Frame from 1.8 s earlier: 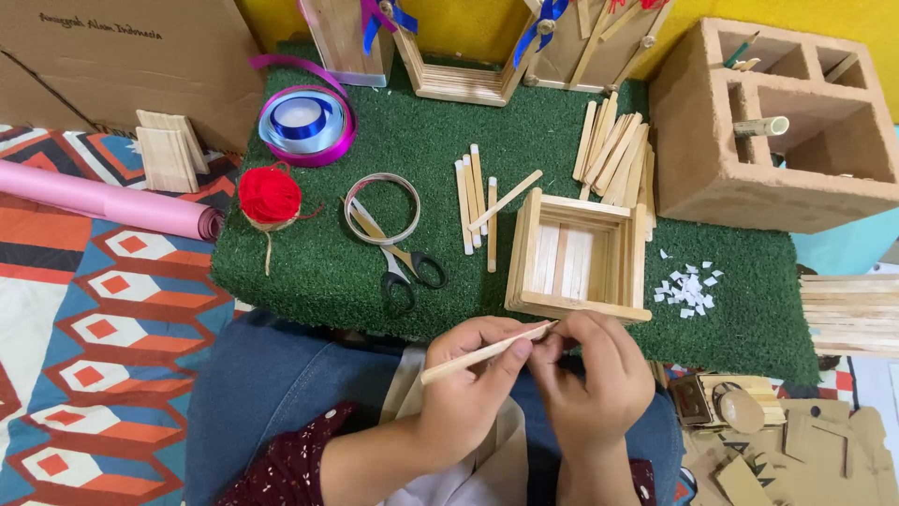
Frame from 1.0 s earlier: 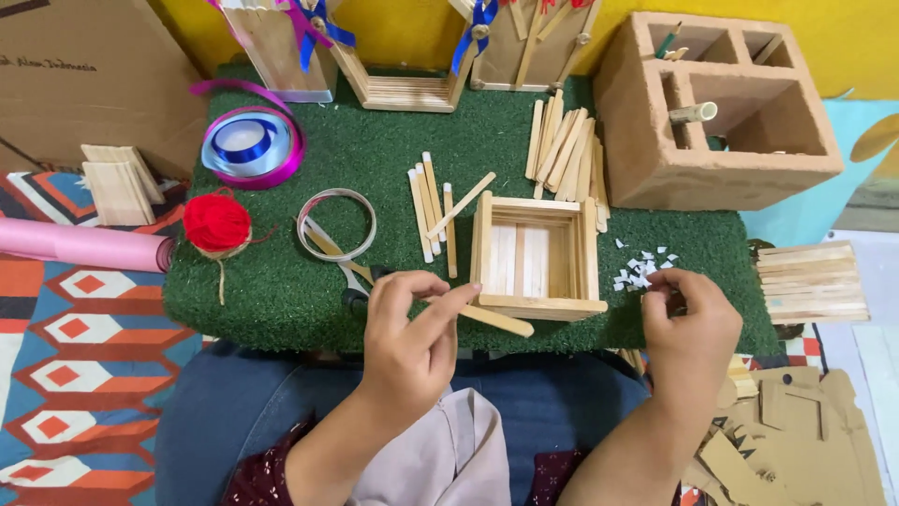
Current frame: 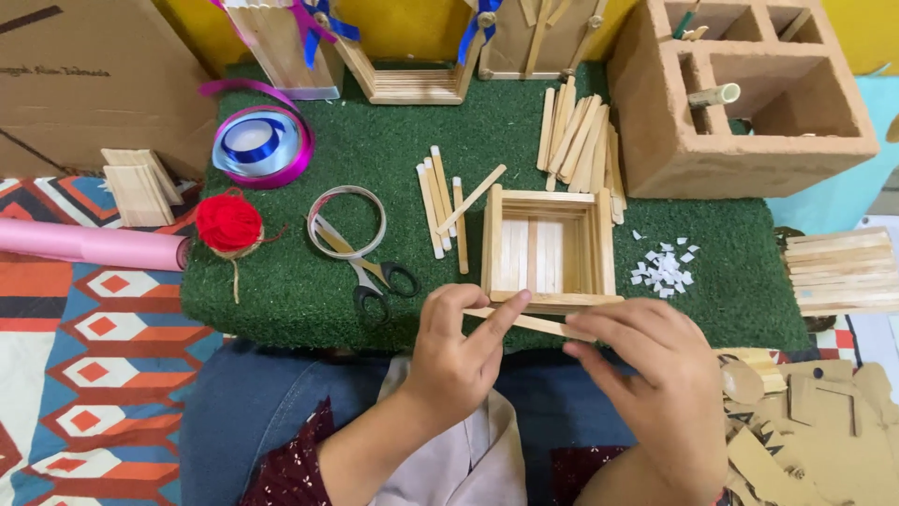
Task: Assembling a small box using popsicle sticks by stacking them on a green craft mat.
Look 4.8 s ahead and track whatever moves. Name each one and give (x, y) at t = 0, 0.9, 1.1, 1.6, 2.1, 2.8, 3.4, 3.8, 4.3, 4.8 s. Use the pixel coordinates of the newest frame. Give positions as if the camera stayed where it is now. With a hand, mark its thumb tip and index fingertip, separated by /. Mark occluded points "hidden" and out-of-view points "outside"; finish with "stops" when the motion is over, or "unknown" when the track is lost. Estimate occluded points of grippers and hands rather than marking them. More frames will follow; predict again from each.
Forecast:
wooden popsicle stick: (531, 323) (535, 299) (536, 300) (540, 300) (541, 301) (541, 301) (553, 273) (547, 260) (545, 267) (547, 268)
left hand: (495, 326)/(523, 290) (493, 306)/(499, 283) (494, 305)/(498, 287) (489, 305)/(496, 279) (485, 303)/(491, 285) (482, 305)/(494, 289) (475, 291)/(473, 252) (481, 305)/(479, 260) (484, 313)/(480, 258) (486, 319)/(483, 260)
right hand: (570, 350)/(573, 323) (600, 312)/(601, 291) (596, 309)/(599, 286) (592, 314)/(592, 291) (592, 312)/(593, 292) (587, 311)/(588, 294) (603, 288)/(625, 265) (604, 286)/(626, 263) (623, 279)/(629, 282) (625, 278)/(628, 274)

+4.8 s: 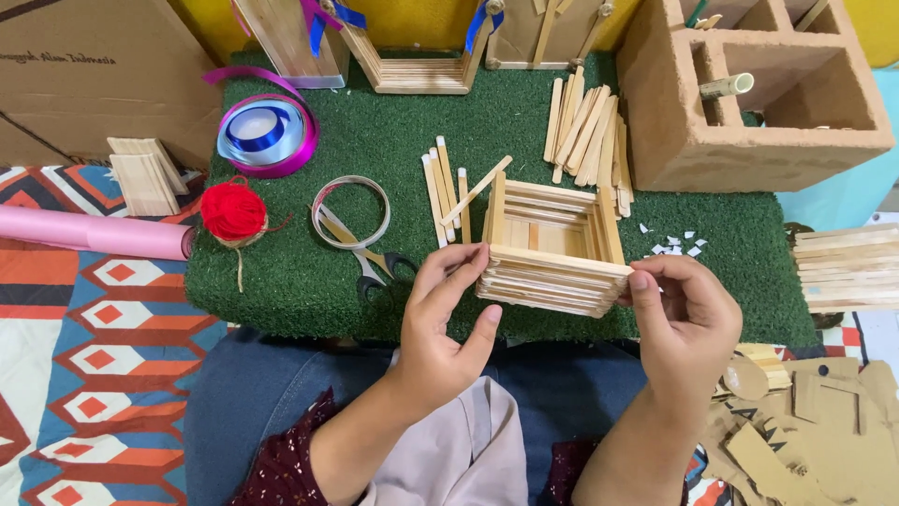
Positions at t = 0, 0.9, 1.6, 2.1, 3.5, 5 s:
wooden popsicle stick: (559, 260) (544, 300) (522, 293) stops
wooden popsicle stick: (476, 190) (476, 190) (470, 193) (465, 207) (521, 334) (526, 338)
left hand: (494, 313)/(492, 253) (490, 298)/(498, 283) (435, 237)/(431, 231) (438, 233)/(435, 224) (515, 361)/(525, 333) (514, 370)/(519, 348)
right hand: (636, 274)/(639, 270) (620, 314)/(609, 304) (653, 293)/(660, 271) (639, 290)/(644, 271) (545, 339)/(551, 321) (531, 352)/(554, 331)

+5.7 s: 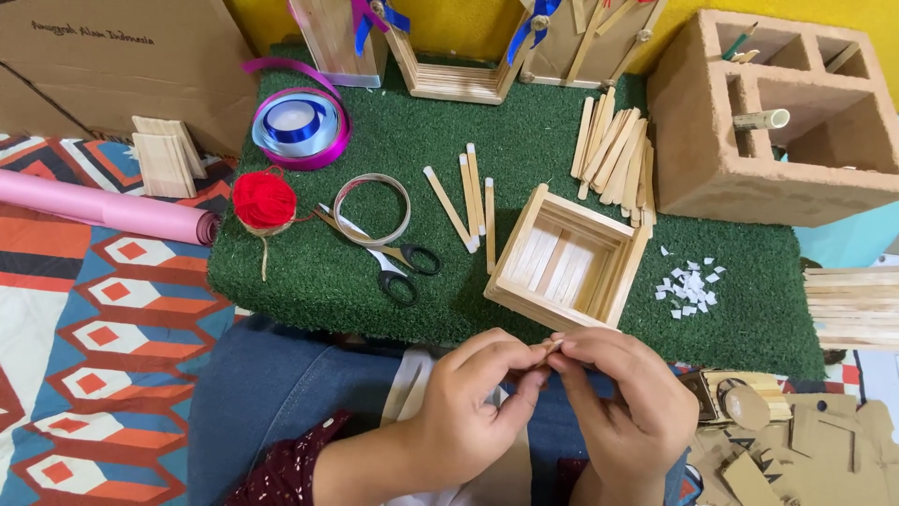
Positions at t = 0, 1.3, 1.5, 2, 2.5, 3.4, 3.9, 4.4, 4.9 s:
wooden popsicle stick: (548, 349) (549, 353) (552, 357) (551, 353) (548, 345) (541, 337) (545, 350) (543, 347) (504, 326)
left hand: (538, 379)/(543, 362) (538, 374)/(543, 365) (539, 379)/(547, 365) (537, 377)/(543, 360) (534, 362)/(540, 356) (531, 363)/(533, 350) (533, 377)/(538, 363) (543, 366)/(541, 356) (503, 312)/(503, 290)
right hand: (552, 361)/(569, 349) (560, 363)/(567, 347) (557, 367)/(564, 351) (559, 361)/(559, 347) (559, 350)/(562, 335) (550, 341)/(561, 331) (552, 343)/(564, 344) (582, 344)/(588, 343) (701, 296)/(710, 296)

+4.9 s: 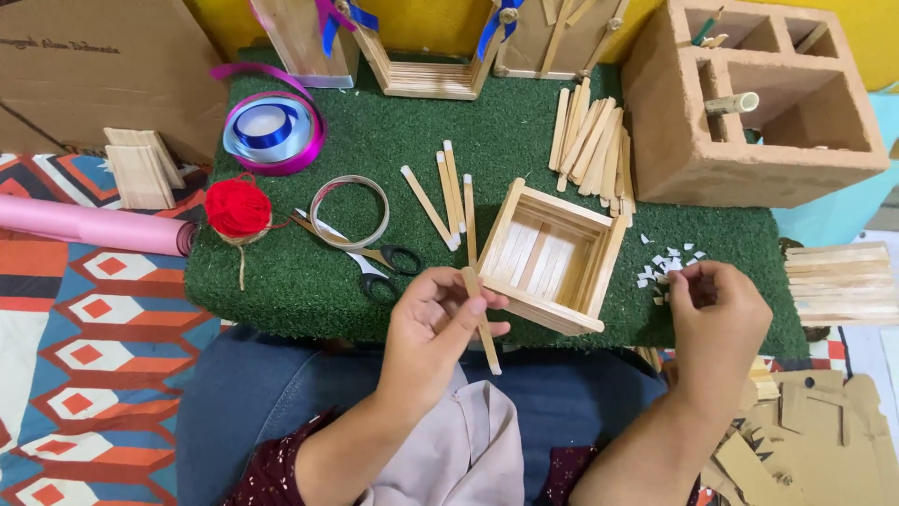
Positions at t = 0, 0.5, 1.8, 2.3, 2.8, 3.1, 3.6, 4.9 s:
wooden popsicle stick: (482, 320) (442, 295) (451, 302) (466, 315) (472, 308) (477, 311) (477, 310) (446, 314)
left hand: (480, 306)/(479, 284) (416, 275)/(410, 253) (488, 343)/(486, 329) (493, 346)/(489, 331) (491, 345)/(489, 333) (495, 346)/(491, 334) (497, 345)/(492, 336) (491, 335)/(485, 328)
right hand: (678, 279)/(687, 278) (563, 344)/(555, 317) (541, 338)/(534, 319) (513, 337)/(518, 323) (509, 339)/(513, 325) (516, 339)/(515, 325) (515, 341)/(517, 326) (516, 333)/(519, 317)

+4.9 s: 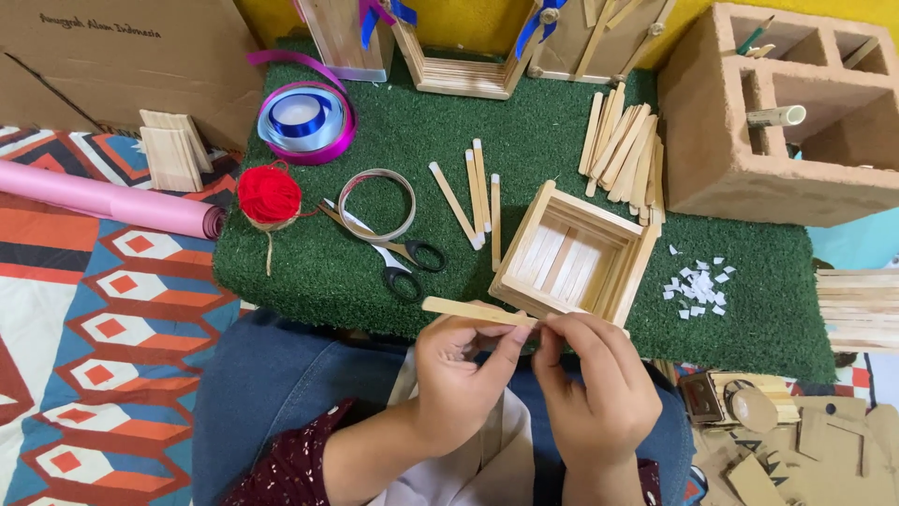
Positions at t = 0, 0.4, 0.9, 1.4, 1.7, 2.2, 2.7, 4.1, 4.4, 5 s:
wooden popsicle stick: (479, 313) (484, 342) (502, 371) (470, 295) (470, 300) (565, 316) (575, 321) (562, 313) stops
left hand: (523, 337)/(518, 330) (526, 344)/(518, 330) (532, 359)/(532, 344) (513, 326)/(506, 306) (477, 290)/(470, 273) (517, 297)/(524, 283) (519, 305)/(531, 288) (517, 294)/(520, 279) (497, 293)/(517, 272) (502, 295)/(515, 285)
right hand: (547, 336)/(554, 321) (540, 339)/(546, 329) (541, 343)/(550, 329) (659, 321)/(656, 313) (726, 306)/(736, 304) (755, 310)/(755, 298) (620, 368)/(626, 345) (626, 358)/(626, 340) (625, 355)/(626, 340) (629, 351)/(629, 328)

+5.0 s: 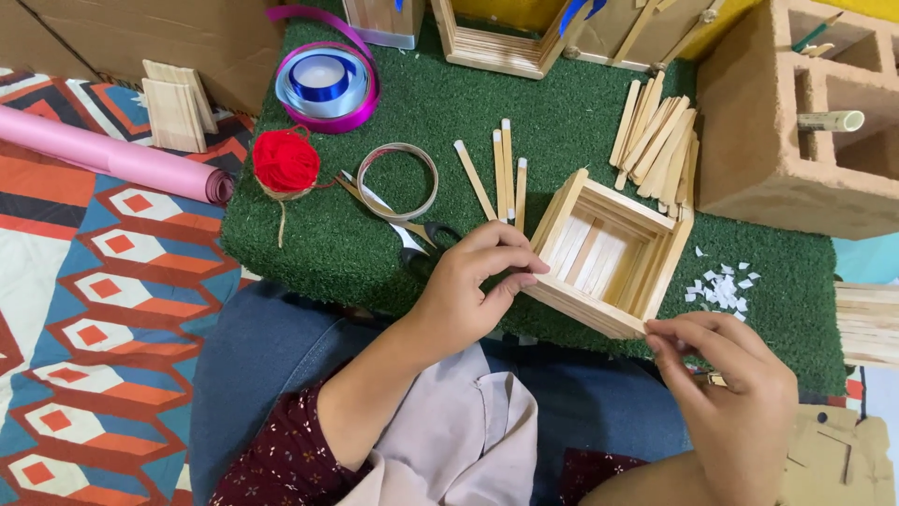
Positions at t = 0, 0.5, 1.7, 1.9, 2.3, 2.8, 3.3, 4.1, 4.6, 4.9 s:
popsicle stick box: (607, 256) (607, 256) (607, 256) (607, 256) (608, 253) (607, 253) (610, 256) (603, 273) stops
wooden popsicle stick: (591, 302) (592, 303) (595, 301) (600, 303) (597, 302) (600, 302) (618, 308) (628, 328) (635, 323) (635, 323)
left hand: (528, 281)/(543, 271) (530, 281)/(543, 271) (535, 275)/(539, 273) (526, 265)/(547, 238) (548, 297)/(559, 273) (547, 292)/(556, 276) (548, 293)/(568, 280) (576, 343)/(577, 326) (483, 235)/(493, 207) (484, 229)/(493, 217)
right hand: (655, 346)/(657, 323) (650, 342)/(651, 324) (660, 326)/(660, 310) (679, 328)/(703, 272) (626, 341)/(633, 304) (626, 347)/(639, 305) (715, 309)/(682, 283) (688, 318)/(672, 284) (761, 296)/(739, 277) (761, 293)/(736, 279)

